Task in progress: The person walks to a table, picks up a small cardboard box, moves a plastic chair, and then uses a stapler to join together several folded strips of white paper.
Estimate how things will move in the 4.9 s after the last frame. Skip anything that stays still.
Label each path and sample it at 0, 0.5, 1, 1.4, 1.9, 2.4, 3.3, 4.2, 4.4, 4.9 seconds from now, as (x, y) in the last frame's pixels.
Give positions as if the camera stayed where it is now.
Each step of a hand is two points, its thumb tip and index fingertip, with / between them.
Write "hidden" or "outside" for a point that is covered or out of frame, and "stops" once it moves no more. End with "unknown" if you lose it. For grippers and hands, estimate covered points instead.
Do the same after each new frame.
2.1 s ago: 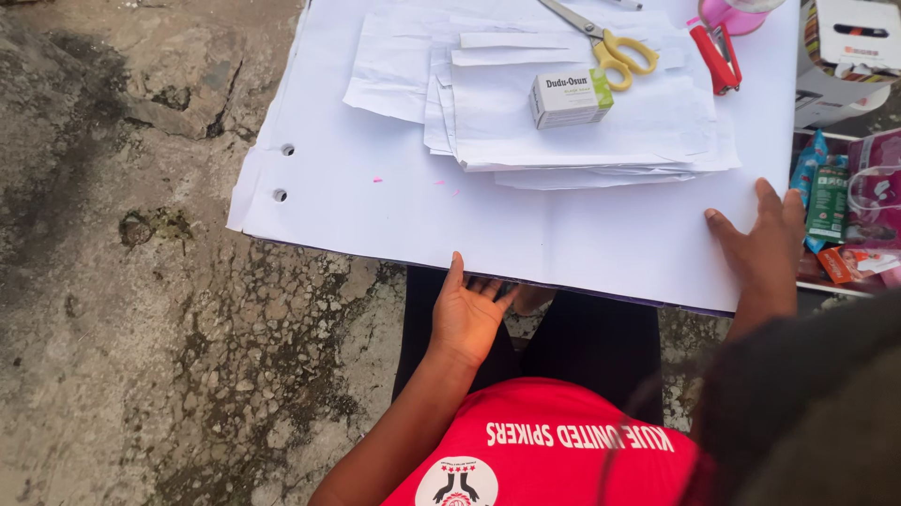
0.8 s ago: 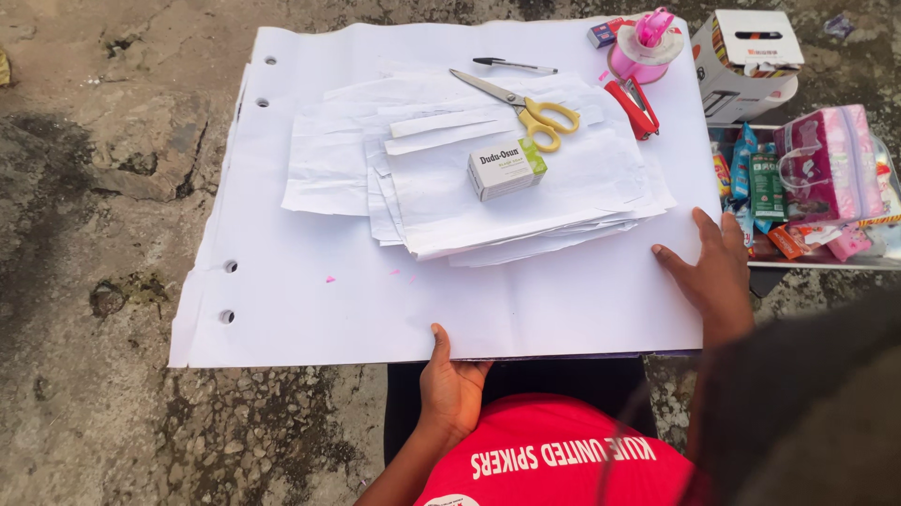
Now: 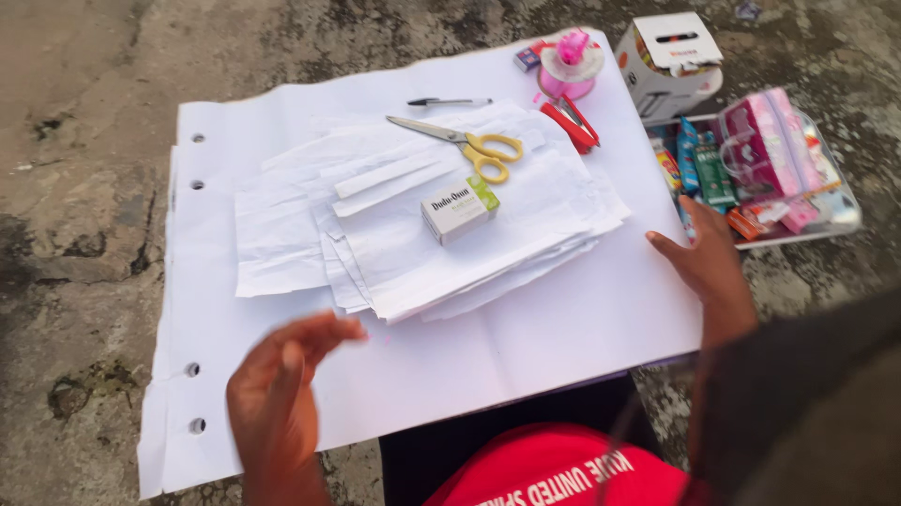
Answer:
small Dudu-Osun soap box: (459, 209) (459, 209) (463, 209) (476, 201) stops
yellow-handled scissors: (466, 141) (466, 141) (466, 141) (444, 126) (450, 130) (367, 137) (362, 155) stops
left hand: (303, 347)/(334, 321) (426, 287)/(421, 255) (423, 301)/(412, 265) (422, 301)/(407, 270) (421, 299)/(406, 274) (420, 300)/(405, 274) (422, 300)/(406, 275) (433, 314)/(426, 286) (429, 312)/(428, 294) (435, 313)/(429, 296)
right hand: (649, 238)/(687, 198) (511, 229)/(497, 190) (478, 230)/(438, 200) (500, 165)/(485, 138) (492, 158)/(471, 126) (411, 145)/(384, 128) (466, 207)/(461, 200) (574, 246)/(557, 224) (568, 239)/(562, 230) (503, 231)/(483, 178)

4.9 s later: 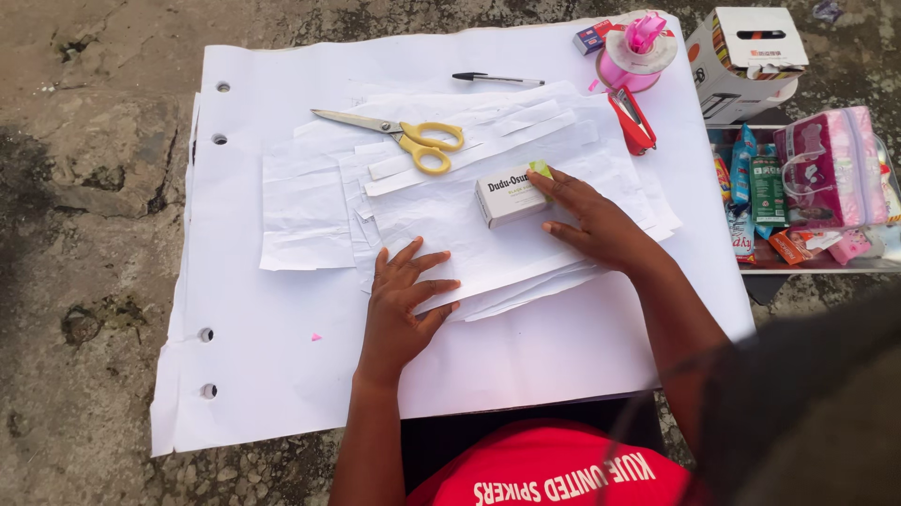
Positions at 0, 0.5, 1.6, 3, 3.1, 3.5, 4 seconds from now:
white wrapping paper sheet: (503, 236) (501, 239) (504, 244) (515, 219) (517, 218) (513, 217) (509, 216)
left hand: (461, 310)/(458, 291) (461, 308)/(458, 290) (447, 257)/(436, 252) (506, 221)/(509, 184) (513, 224)/(514, 181) (509, 221)/(506, 187) (500, 213)/(506, 191)
right hand: (543, 231)/(529, 172) (532, 254)/(522, 182) (563, 217)/(564, 212) (535, 196)/(547, 186) (533, 199)/(543, 186) (531, 197)/(538, 182) (447, 157)/(440, 118)

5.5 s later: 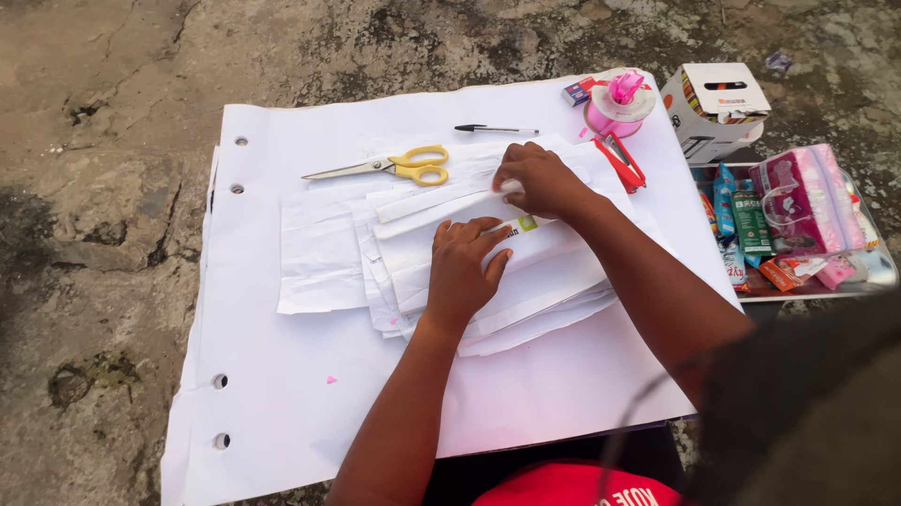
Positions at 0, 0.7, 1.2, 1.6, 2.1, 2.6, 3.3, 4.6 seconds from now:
white wrapping paper sheet: (515, 245) (511, 244) (513, 248) (513, 248) (508, 243) (504, 244) (498, 239) (521, 245)
left hand: (508, 252)/(508, 231) (510, 255)/(507, 236) (512, 254)/(495, 218) (514, 256)/(497, 247) (501, 253)/(496, 246) (482, 251)/(475, 238) (482, 241)/(481, 242) (511, 271)/(513, 244)
right hand: (509, 203)/(499, 192) (525, 202)/(516, 196) (533, 226)/(529, 229) (540, 239)/(531, 238) (528, 270)/(530, 244) (527, 269)/(532, 246) (517, 266)/(512, 232) (550, 235)/(550, 204)

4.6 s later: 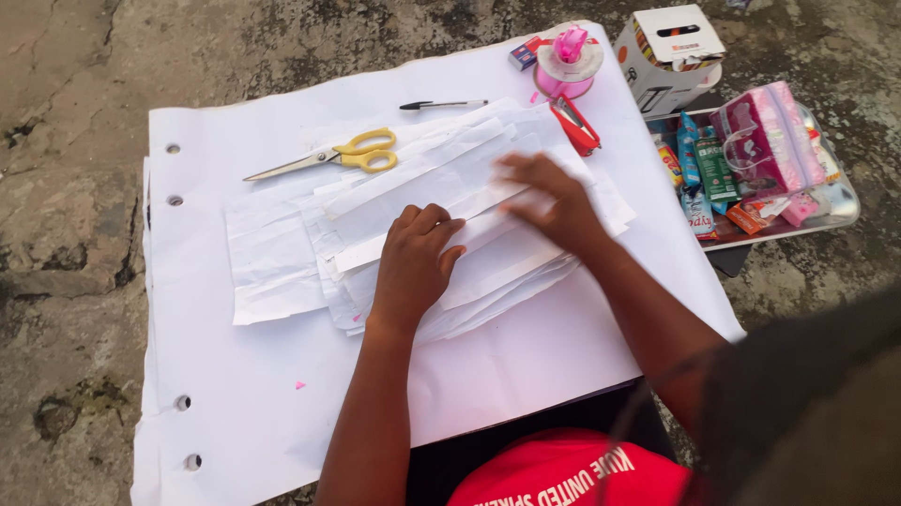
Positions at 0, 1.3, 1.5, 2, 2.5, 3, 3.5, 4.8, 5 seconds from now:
white wrapping paper sheet: (472, 224) (494, 218) (495, 217) (493, 219) stops
left hand: (465, 252)/(464, 224) (477, 235)/(497, 209) stops
right hand: (501, 210)/(498, 178) (525, 216)/(522, 198) (547, 213)/(550, 195) (531, 234)/(526, 214) (542, 190)/(558, 163) (549, 214)/(540, 188) (531, 235)/(516, 209) (518, 230)/(516, 216) (515, 220)/(522, 209)

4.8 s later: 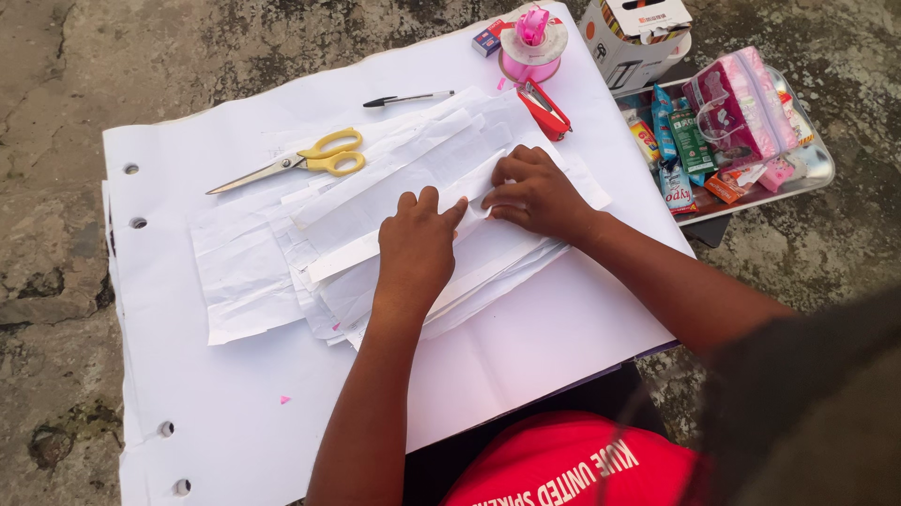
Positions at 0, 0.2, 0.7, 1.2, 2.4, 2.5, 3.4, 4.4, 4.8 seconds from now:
right hand: (492, 222)/(488, 209) (488, 213)/(494, 201) (481, 214)/(504, 190) (484, 201)/(507, 184) (485, 168)/(485, 153) (478, 181)/(474, 163) (485, 188)/(485, 177) (484, 192)/(480, 187) (494, 196)/(481, 192)

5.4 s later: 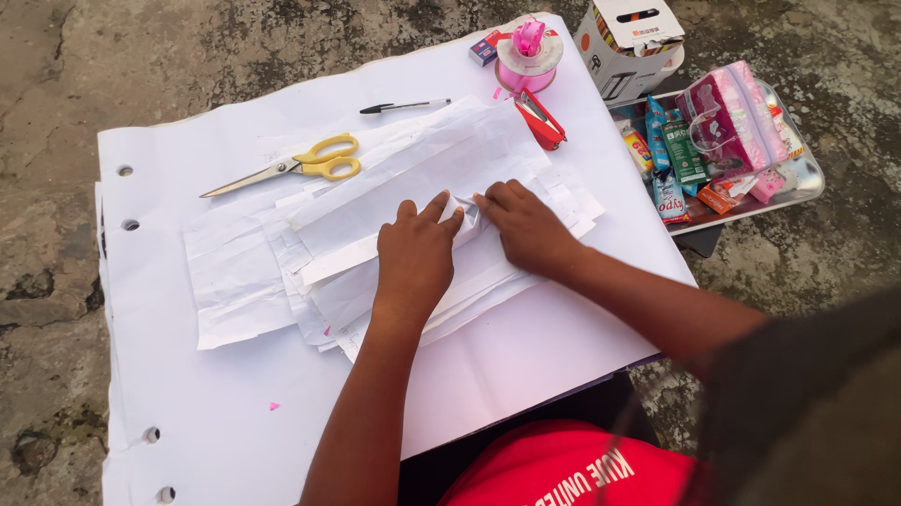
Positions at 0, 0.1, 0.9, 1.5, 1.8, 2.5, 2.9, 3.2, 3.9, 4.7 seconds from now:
right hand: (507, 225)/(475, 198) (509, 229)/(476, 199) (503, 212)/(474, 194) (525, 223)/(485, 196) (525, 211)/(515, 193) (505, 210)/(520, 197) (511, 199)/(514, 193) (505, 196)/(506, 181) (483, 205)/(485, 178) (464, 209)/(461, 183)

